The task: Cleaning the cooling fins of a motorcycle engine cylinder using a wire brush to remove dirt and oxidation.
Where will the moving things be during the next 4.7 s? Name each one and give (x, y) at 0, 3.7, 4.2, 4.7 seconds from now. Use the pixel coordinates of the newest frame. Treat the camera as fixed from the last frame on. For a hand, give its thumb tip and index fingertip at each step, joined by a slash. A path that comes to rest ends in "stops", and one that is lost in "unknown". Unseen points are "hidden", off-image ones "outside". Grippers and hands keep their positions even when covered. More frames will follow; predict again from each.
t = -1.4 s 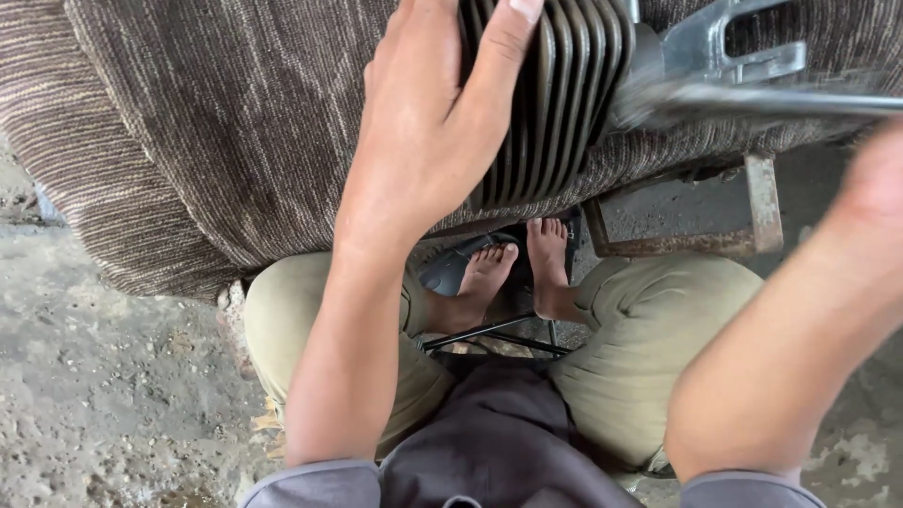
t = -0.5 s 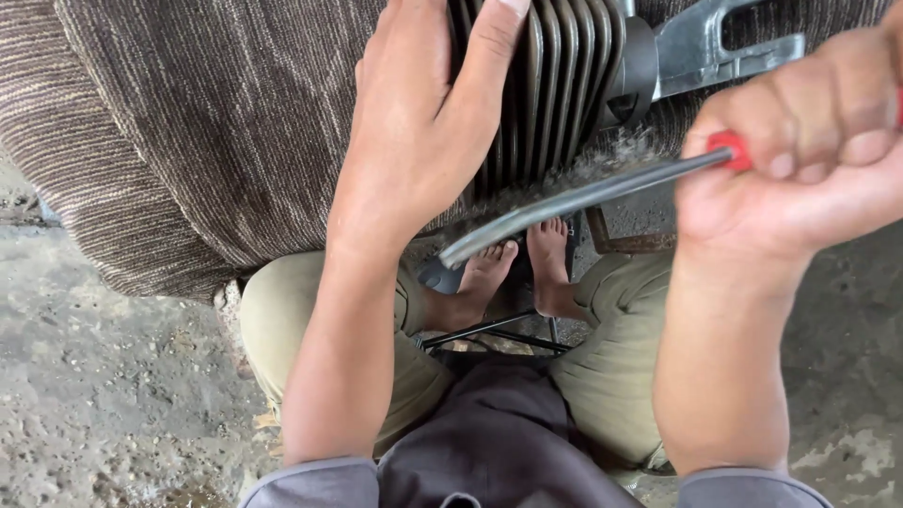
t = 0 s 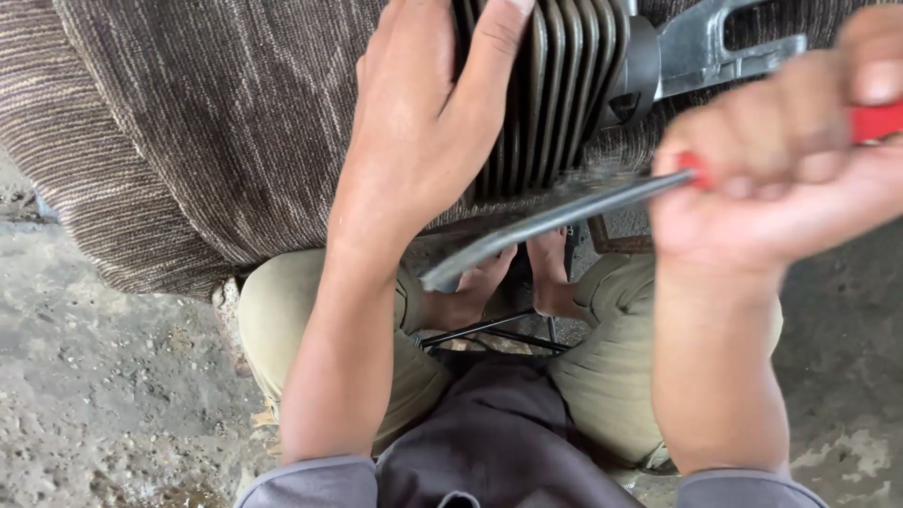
wire brush with red handle: (628, 195) hidden (709, 148) (655, 143)

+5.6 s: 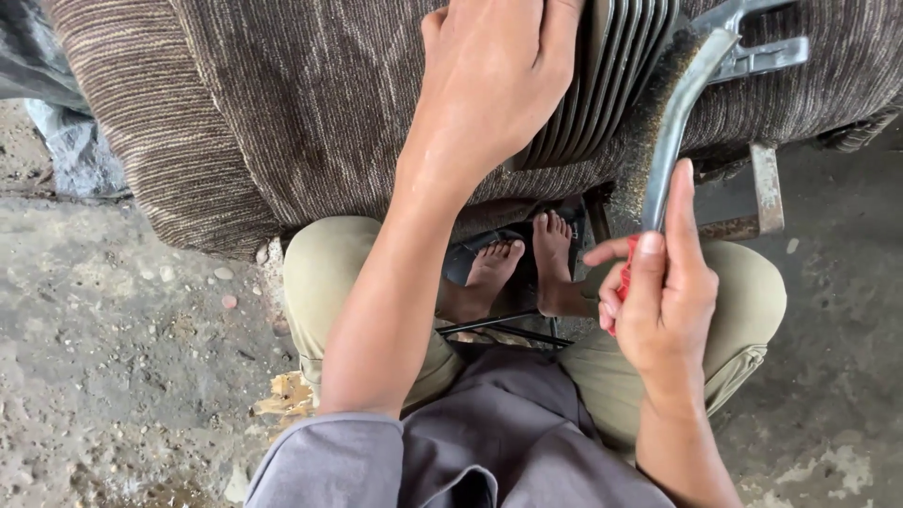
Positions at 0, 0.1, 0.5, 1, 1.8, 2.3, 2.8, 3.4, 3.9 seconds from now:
wire brush with red handle: (660, 169) (663, 171) (669, 137) (641, 193) (646, 178) (619, 196) (617, 199) (615, 212) (620, 204)
finned engine cylinder with metal bracket: (614, 54) (613, 54) (617, 53) (610, 66) (604, 67) (606, 79) (606, 74) (609, 74) (606, 92)
left hand: outside/(552, 16) outside/(554, 14) outside/(553, 19) outside/(539, 24) outside/(535, 19) outside (568, 8)/outside (575, 22)/outside (579, 84)/outside
right hand: (652, 236)/(684, 170) (655, 236)/(683, 169) (658, 200)/(691, 134) (629, 251)/(661, 185) (629, 231)/(667, 175) (603, 244)/(644, 198) (596, 250)/(635, 200) (598, 261)/(632, 211) (607, 247)/(640, 193)

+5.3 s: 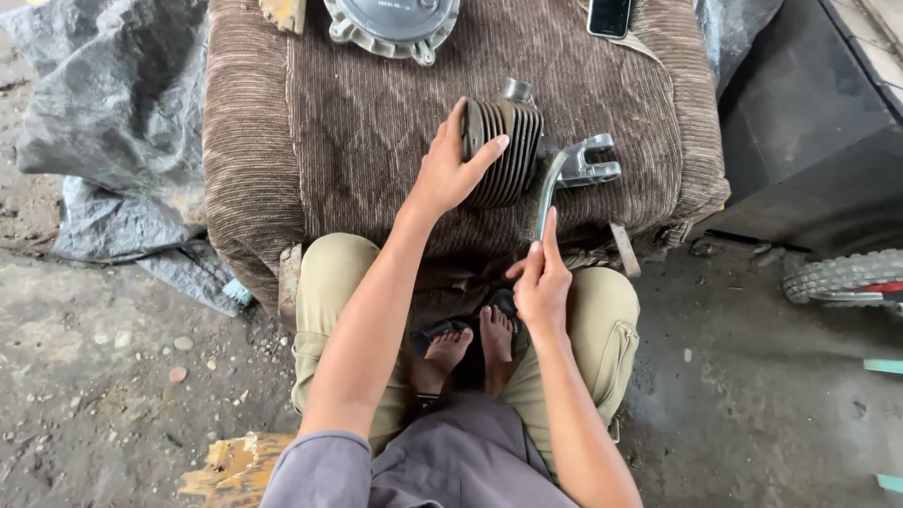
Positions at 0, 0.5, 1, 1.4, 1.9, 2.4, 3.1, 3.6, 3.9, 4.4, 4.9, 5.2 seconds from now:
wire brush with red handle: (540, 214) (540, 217) (537, 214) (562, 198) (531, 241) (531, 238) (535, 224) (523, 252) (537, 217) (517, 253) stops
right hand: (540, 248)/(551, 215) (536, 251)/(549, 218) (533, 247)/(549, 214) (556, 234)/(576, 198) (530, 277)/(543, 245) (529, 269)/(539, 240) (535, 259)/(548, 228) (520, 284)/(529, 254) (535, 247)/(548, 216) (514, 286)/(522, 255) stops

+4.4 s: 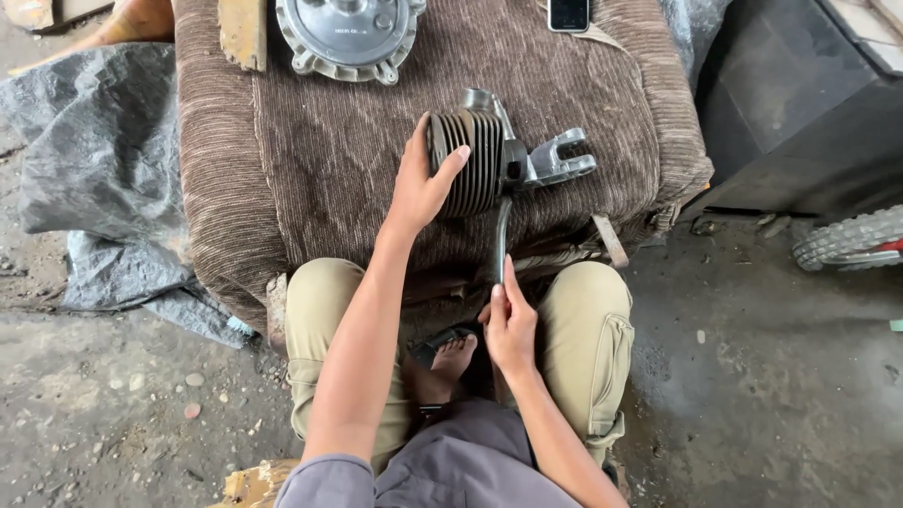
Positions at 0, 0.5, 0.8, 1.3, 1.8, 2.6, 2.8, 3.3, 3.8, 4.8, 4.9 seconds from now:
wire brush with red handle: (499, 258) (502, 251) (498, 252) (502, 245) (510, 222) (497, 234) (487, 259) (495, 218) (497, 167) (499, 153) (499, 162)
right hand: (500, 291)/(505, 259) (502, 284)/(509, 253) (500, 284)/(508, 253) (502, 276)/(507, 244) (510, 252)/(524, 220) (494, 268)/(510, 229) (487, 292)/(504, 254) (494, 254)/(512, 213) (498, 202)/(515, 156) (497, 191)/(516, 145) (495, 199)/(515, 154)

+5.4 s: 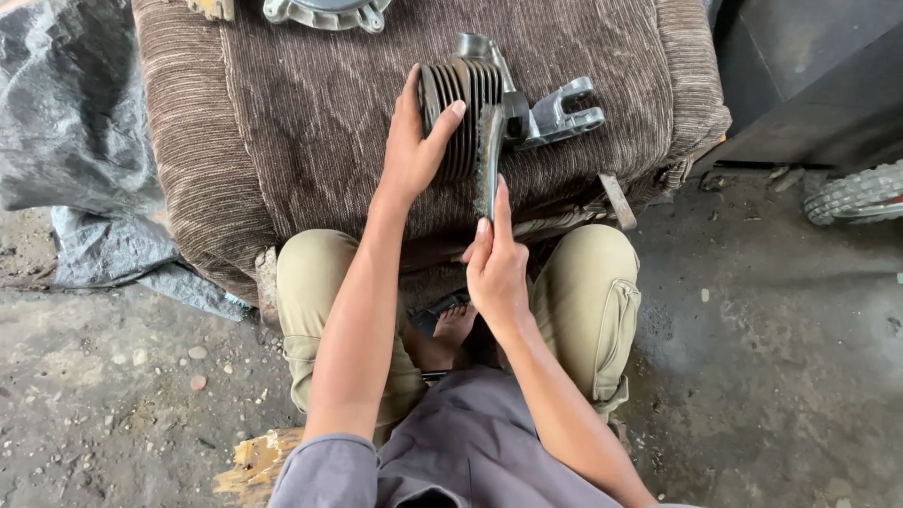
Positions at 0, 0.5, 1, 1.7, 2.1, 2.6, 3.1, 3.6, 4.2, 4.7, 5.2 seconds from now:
wire brush with red handle: (487, 186) (488, 191) (497, 98) (495, 74) (494, 66) (489, 77) (487, 122) (483, 173) (491, 137) (498, 115) (501, 117)
right hand: (484, 225)/(501, 181) (486, 229)/(500, 186) (492, 136)/(524, 83) (489, 110)/(518, 56) (487, 102)/(517, 50) (482, 113)/(507, 61) (483, 165)/(504, 117) (480, 211)/(494, 170) (486, 177)/(491, 143) (495, 153)/(491, 127) (496, 153)/(493, 128)

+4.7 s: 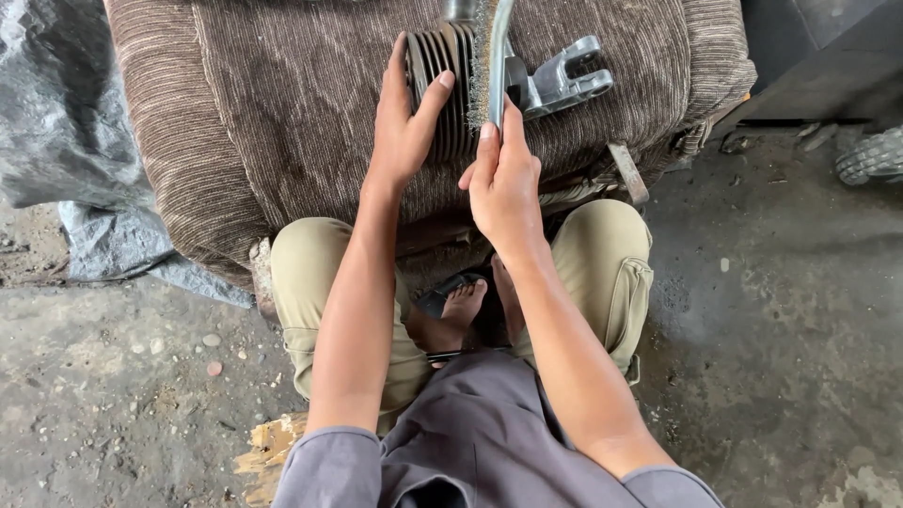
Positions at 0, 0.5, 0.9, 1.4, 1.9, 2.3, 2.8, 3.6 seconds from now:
wire brush with red handle: (492, 85) (495, 86) (496, 88) (497, 91) (498, 96) (498, 101) (491, 103) (487, 121)
right hand: (490, 128)/(486, 98) (491, 128)/(488, 99) (492, 130)/(490, 102) (492, 132)/(489, 107) (490, 136)/(489, 112) (491, 141)/(512, 97) (484, 144)/(510, 96) (480, 166)/(492, 131)

